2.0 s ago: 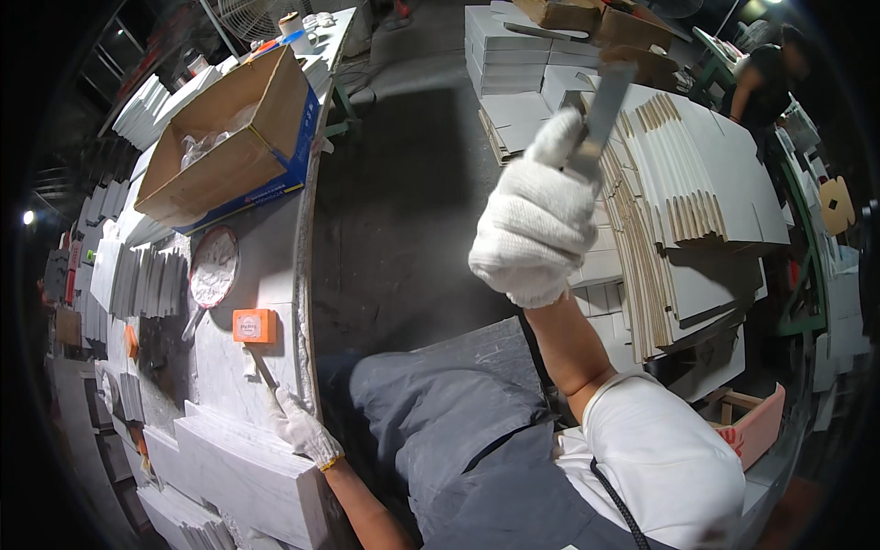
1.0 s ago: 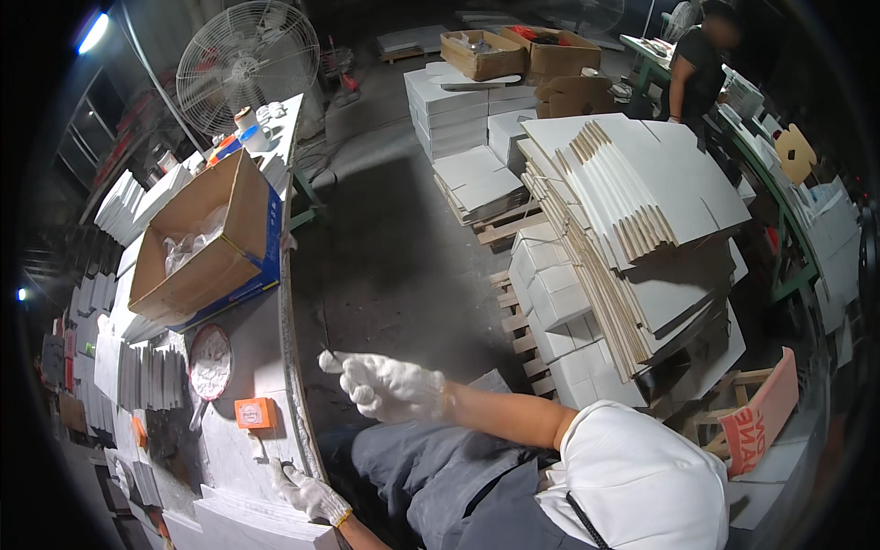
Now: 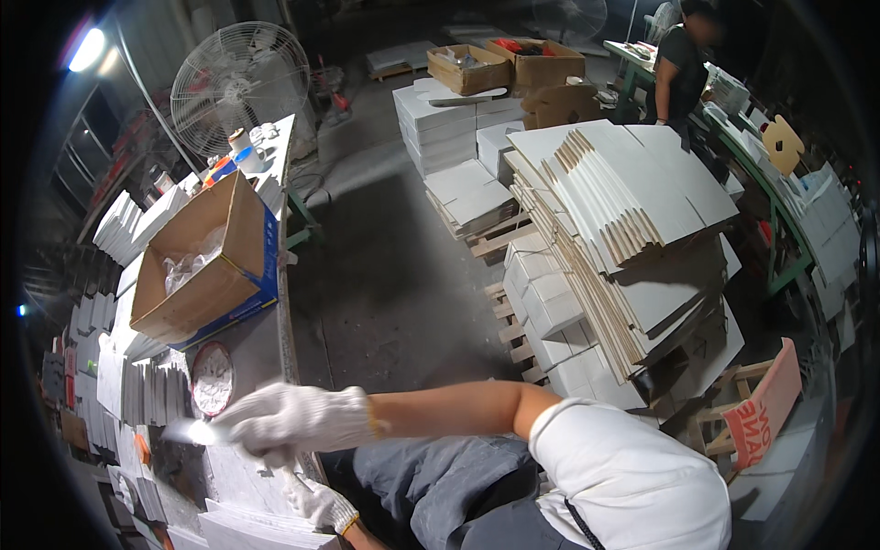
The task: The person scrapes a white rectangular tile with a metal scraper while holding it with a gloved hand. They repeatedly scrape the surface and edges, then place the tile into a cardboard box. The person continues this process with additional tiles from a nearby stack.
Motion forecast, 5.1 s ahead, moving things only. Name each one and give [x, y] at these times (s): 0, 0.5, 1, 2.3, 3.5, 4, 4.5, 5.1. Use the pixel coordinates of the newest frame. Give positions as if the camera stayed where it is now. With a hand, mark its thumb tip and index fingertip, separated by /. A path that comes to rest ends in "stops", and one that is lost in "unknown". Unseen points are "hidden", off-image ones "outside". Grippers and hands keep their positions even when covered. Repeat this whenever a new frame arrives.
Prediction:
dark metal scraper blade: [190, 433] [213, 515] hidden [299, 457] [298, 438] [300, 458] [303, 460] [314, 432]
left hand: [303, 476]/[281, 472] [302, 474]/[280, 469] [307, 476]/[293, 472] [315, 472]/[296, 468] [307, 468]/[295, 467] [304, 467]/[313, 462] [304, 468]/[311, 463] [308, 465]/[302, 465]
right hand: [236, 436]/[215, 431] [239, 499]/[232, 499] [294, 349]/[287, 347] [315, 448]/[302, 443] [314, 438]/[304, 427] [316, 451]/[301, 446] [320, 457]/[310, 450] [320, 436]/[315, 413]

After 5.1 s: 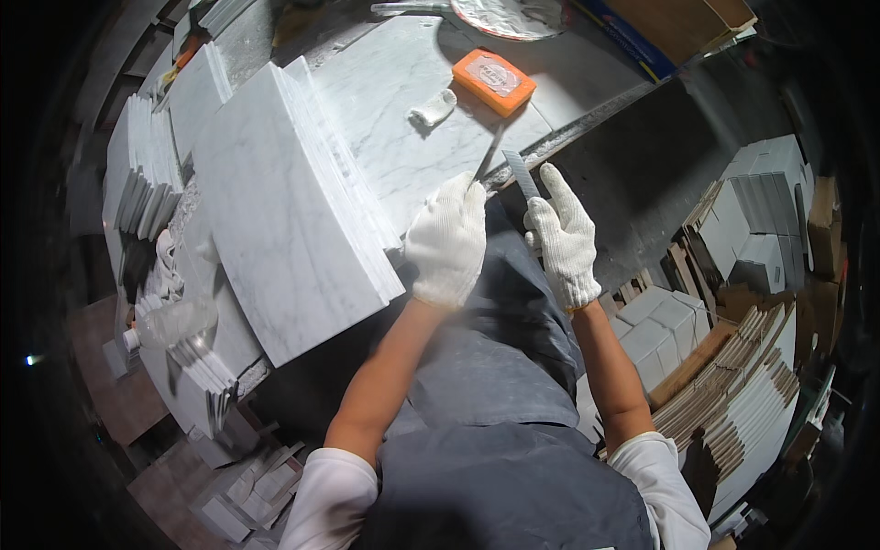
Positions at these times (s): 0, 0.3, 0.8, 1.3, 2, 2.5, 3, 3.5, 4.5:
dark metal scraper blade: [523, 177] [539, 186] [579, 187] [566, 214] [574, 191] [550, 179] [496, 179] [454, 187] [298, 101]
thin metal scraper blade: [488, 155] [498, 182] [483, 104] [466, 28] [360, 39] stops
left hand: [477, 189]/[467, 177] [490, 212]/[480, 198] [507, 349]/[511, 325] [451, 9]/[440, 13] [380, 94]/[349, 43] [254, 77]/[227, 61] [306, 159]/[301, 108] [303, 199]/[302, 140] [381, 314]/[329, 256]
right hand: [531, 195]/[545, 168] [552, 205]/[560, 181] [591, 212]/[593, 189] [577, 239]/[580, 218] [583, 210]/[587, 192] [562, 208]/[569, 179] [503, 211]/[502, 168] [467, 234]/[445, 196] [329, 103]/[326, 83]

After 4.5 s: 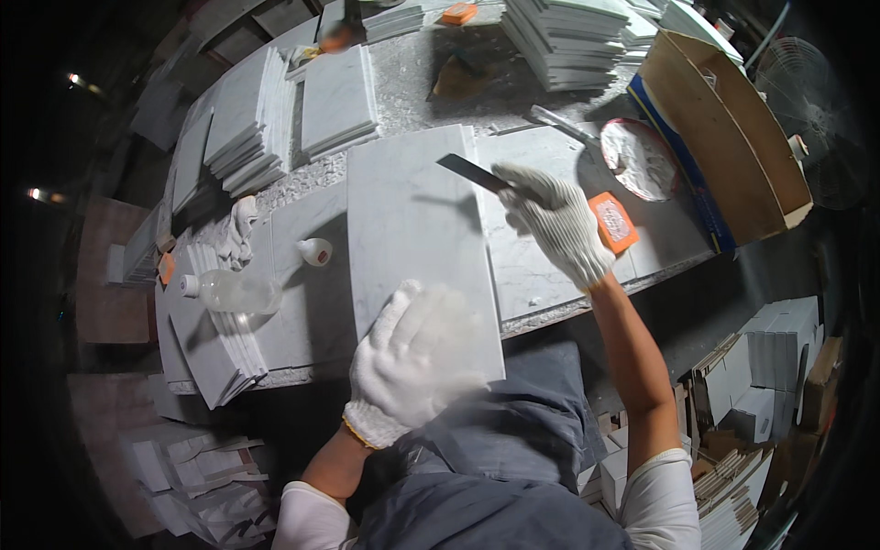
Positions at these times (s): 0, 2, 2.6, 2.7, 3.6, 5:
dark metal scraper blade: [472, 173] [527, 229] [438, 155] [441, 149] [584, 301] [601, 309]
small white rag: [559, 229] [559, 229] [559, 229] [559, 229] [559, 229] [453, 176]
left hand: [482, 379]/[457, 318] [464, 394]/[448, 352] [436, 369]/[426, 338] [435, 370]/[424, 340] [503, 322]/[498, 302] [434, 191]/[442, 183]
right hand: [501, 193]/[497, 170] [553, 256]/[549, 235] [475, 160]/[460, 152] [478, 160]/[461, 150] [600, 323]/[583, 307] [613, 330]/[597, 318]

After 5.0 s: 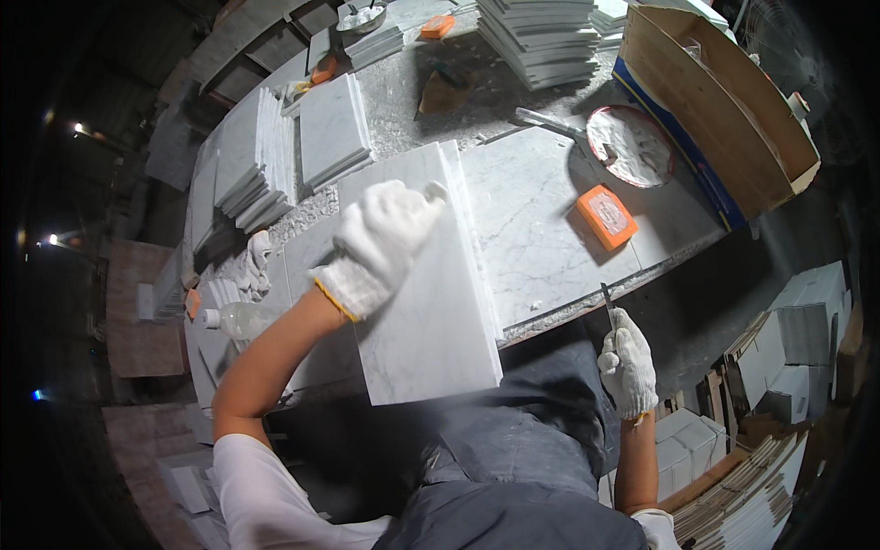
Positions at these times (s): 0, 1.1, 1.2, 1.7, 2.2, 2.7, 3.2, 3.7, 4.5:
dark metal scraper blade: [609, 305] [602, 294] [596, 295] [607, 295] [634, 302] [633, 263] [667, 148] [654, 160] [676, 170]
small white rag: [435, 194] [425, 180] [407, 154] [433, 191] hidden hidden hidden [383, 205] [400, 211]
left hand: [420, 210]/[427, 202] [407, 183]/[407, 188] [398, 165]/[399, 171] [426, 206]/[422, 210] [416, 362]/[427, 363] [482, 465]/[514, 453] [537, 409]/[568, 400] [378, 218]/[390, 216] [371, 226]/[380, 229]
right hand: [622, 326]/[606, 315] [615, 319]/[595, 309] [611, 321]/[593, 311] [614, 328]/[605, 311] [639, 335]/[634, 316] [647, 298]/[641, 277] [689, 162]/[686, 151] [682, 183]/[678, 168] [698, 186]/[694, 173]

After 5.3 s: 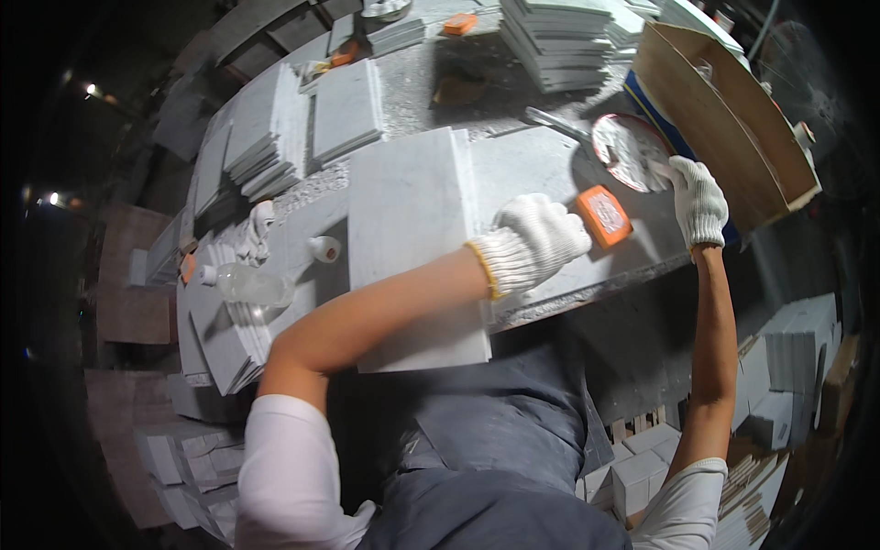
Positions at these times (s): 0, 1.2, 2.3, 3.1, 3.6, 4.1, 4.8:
small white rag: hidden [598, 311] [481, 320] [625, 283] [663, 218] hidden hidden
white rectangular marble tile: [413, 241] [413, 241] [412, 255] [393, 254] [397, 240] [490, 19] outside
left hand: [556, 241]/[554, 243] [457, 175]/[454, 160] [364, 291]/[349, 271] [348, 275]/[352, 277] [336, 258]/[339, 264] [442, 1]/[446, 11] outside
right hand: [675, 170]/[676, 164] [607, 298]/[599, 292] [490, 325]/[484, 311] [650, 281]/[638, 270] [671, 217]/[674, 220] [669, 219]/[673, 218] [663, 228]/[665, 225]

